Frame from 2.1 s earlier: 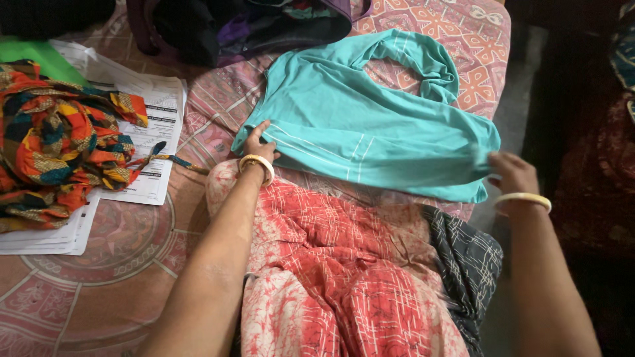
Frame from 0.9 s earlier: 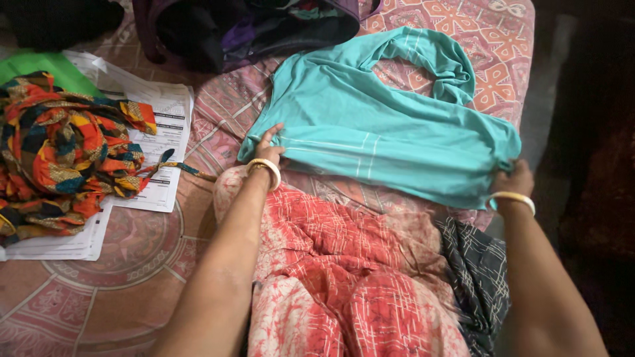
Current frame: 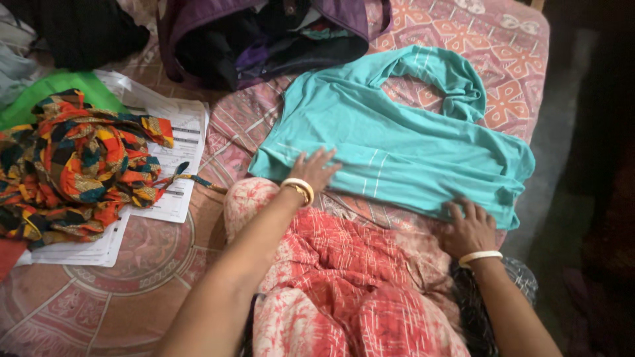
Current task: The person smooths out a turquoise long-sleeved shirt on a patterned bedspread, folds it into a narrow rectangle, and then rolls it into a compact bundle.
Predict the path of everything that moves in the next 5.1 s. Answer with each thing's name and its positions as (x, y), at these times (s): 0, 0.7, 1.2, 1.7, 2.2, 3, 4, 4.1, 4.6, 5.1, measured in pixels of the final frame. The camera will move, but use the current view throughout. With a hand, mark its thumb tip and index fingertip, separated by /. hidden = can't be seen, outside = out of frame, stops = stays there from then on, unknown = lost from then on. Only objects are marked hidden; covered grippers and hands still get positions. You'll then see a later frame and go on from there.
turquoise long-sleeved shirt: (392, 144) (389, 149) (393, 153) (396, 152) (396, 152) (378, 170) (360, 157) (357, 157) (366, 161) (379, 159)
left hand: (334, 176)/(338, 159) (317, 202)/(328, 161) (315, 180)/(316, 154) (314, 94)/(312, 68) (304, 91)/(303, 74) (283, 149)/(286, 141) (300, 191)/(279, 136) (300, 190)/(278, 133) (299, 191)/(281, 134) (309, 175)/(291, 128)
right hand: (442, 230)/(445, 202) (474, 223)/(457, 212) (480, 239)/(461, 211) (481, 161)/(493, 133) (494, 143)/(499, 141) (487, 220)/(483, 211) (382, 97)/(368, 73) (377, 105)/(373, 71) (444, 106)/(462, 100) (448, 238)/(452, 213)

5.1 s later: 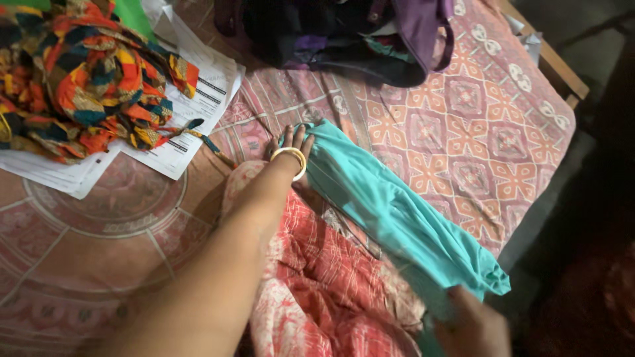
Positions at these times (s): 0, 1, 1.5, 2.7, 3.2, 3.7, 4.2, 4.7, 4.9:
turquoise long-sleeved shirt: (392, 203) (389, 213) (391, 214) (393, 220) (394, 225) (388, 221) (390, 223) (390, 230) (392, 232)
left hand: (311, 186)/(312, 130) (320, 221)/(332, 195) (331, 184)/(327, 182) (329, 173)/(327, 170) (329, 173)/(326, 171) (327, 173)/(318, 170) (323, 173)/(315, 169) (333, 195)/(337, 175) (347, 258)/(366, 231)
right hand: (433, 315)/(447, 291) (451, 268)/(446, 259) (448, 293)/(459, 272) (544, 322)/(536, 324) (552, 323)/(541, 311) (502, 304)/(513, 300) (531, 313)/(525, 306) (522, 309)/(528, 311) (541, 307)/(539, 299)

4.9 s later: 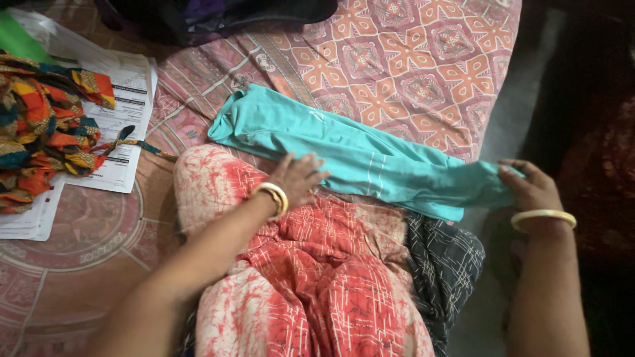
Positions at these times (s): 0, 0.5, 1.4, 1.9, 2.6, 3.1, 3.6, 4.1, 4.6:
turquoise long-sleeved shirt: (352, 157) (347, 154) (346, 156) (344, 157) (347, 158) (343, 155) (343, 153) (347, 154) (321, 141)
left hand: (318, 195)/(328, 165) (326, 208)/(323, 180) (327, 196)/(315, 158) (327, 195)/(316, 159) (326, 195)/(315, 160) (326, 194)/(316, 158) stops
right hand: (505, 173)/(505, 168) (478, 188)/(481, 188) (498, 181)/(505, 188) (488, 180)/(500, 174) (501, 180)/(504, 184) (472, 185)/(483, 192) (466, 183)/(470, 198) (473, 178)/(499, 174) (337, 182)/(351, 157)

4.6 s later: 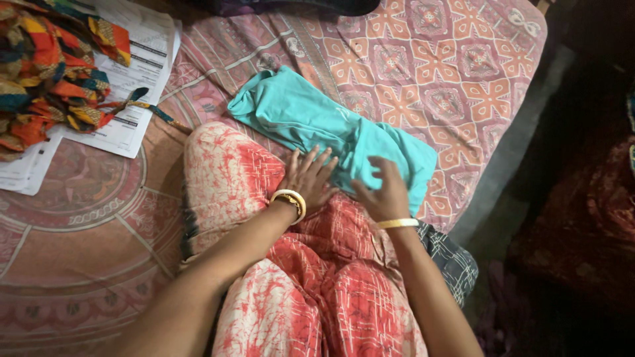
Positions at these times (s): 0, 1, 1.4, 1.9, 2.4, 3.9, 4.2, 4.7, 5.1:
turquoise long-sleeved shirt: (342, 139) (397, 157) (390, 154) (353, 140) (353, 140) (366, 163) (364, 164) (368, 165) (366, 171)
left hand: (335, 189)/(333, 156) (337, 188)/(337, 156) (339, 191)/(339, 158) (337, 184)/(326, 166) (344, 198)/(328, 193) (340, 166)/(328, 158) (331, 133)/(339, 136) (351, 119)/(354, 115) (366, 125)/(359, 114)
right hand: (353, 184)/(371, 161) (485, 184)/(483, 186) (444, 143)/(456, 132) (393, 163)/(421, 160) (377, 150)/(387, 154) (347, 223)/(356, 203) (377, 179)/(388, 175) (392, 157)/(391, 154) (391, 148)/(391, 156)

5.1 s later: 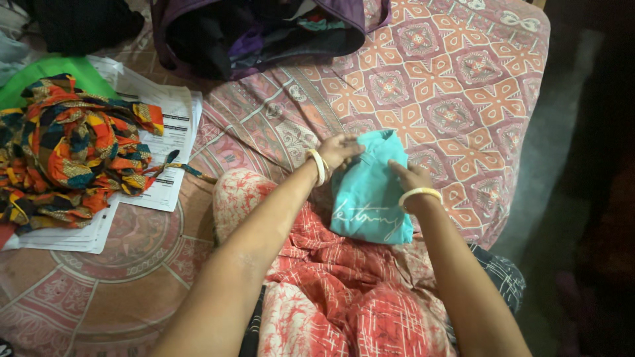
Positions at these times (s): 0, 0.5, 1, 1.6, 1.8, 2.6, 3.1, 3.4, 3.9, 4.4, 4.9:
left hand: (363, 146)/(357, 137) (375, 135)/(368, 134) (357, 135)/(344, 122) (342, 144)/(339, 152) (342, 129)/(335, 133) (328, 150)/(341, 155) (344, 143)/(333, 142) (331, 121)/(332, 135) (346, 125)/(334, 125) (335, 174)/(328, 181) (338, 183)/(330, 185)
right hand: (392, 162)/(396, 170) (409, 164)/(419, 158) (391, 176)/(408, 162) (334, 215)/(343, 206) (342, 211)/(344, 209) (394, 179)/(415, 177) (397, 186)/(413, 184) (403, 157)/(411, 167) (404, 159)/(419, 153) (400, 193)/(403, 200) (392, 195)/(402, 200)

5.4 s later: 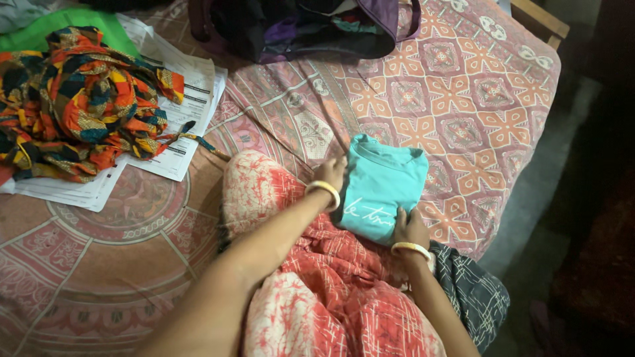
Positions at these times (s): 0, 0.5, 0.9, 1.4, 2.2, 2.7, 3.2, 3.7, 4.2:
turquoise long-sleeved shirt: (383, 188) (383, 188) (383, 185) (381, 192) (371, 190) (367, 182) (367, 186) (341, 210) (354, 232)
left hand: (344, 158)/(341, 164) (352, 150)/(344, 150) (371, 188)/(375, 162) (369, 201)/(378, 177) (333, 214)/(314, 198) (349, 214)/(328, 205) (301, 178)/(328, 184) (299, 175)/(344, 185) (328, 173)/(370, 194)
right hand: (400, 209)/(407, 217) (399, 209)/(407, 216) (377, 201)/(397, 183) (366, 209)/(382, 186) (356, 248)/(366, 210) (347, 236)/(360, 207) (353, 197)/(368, 191) (318, 230)/(328, 212) (345, 231)/(367, 183)

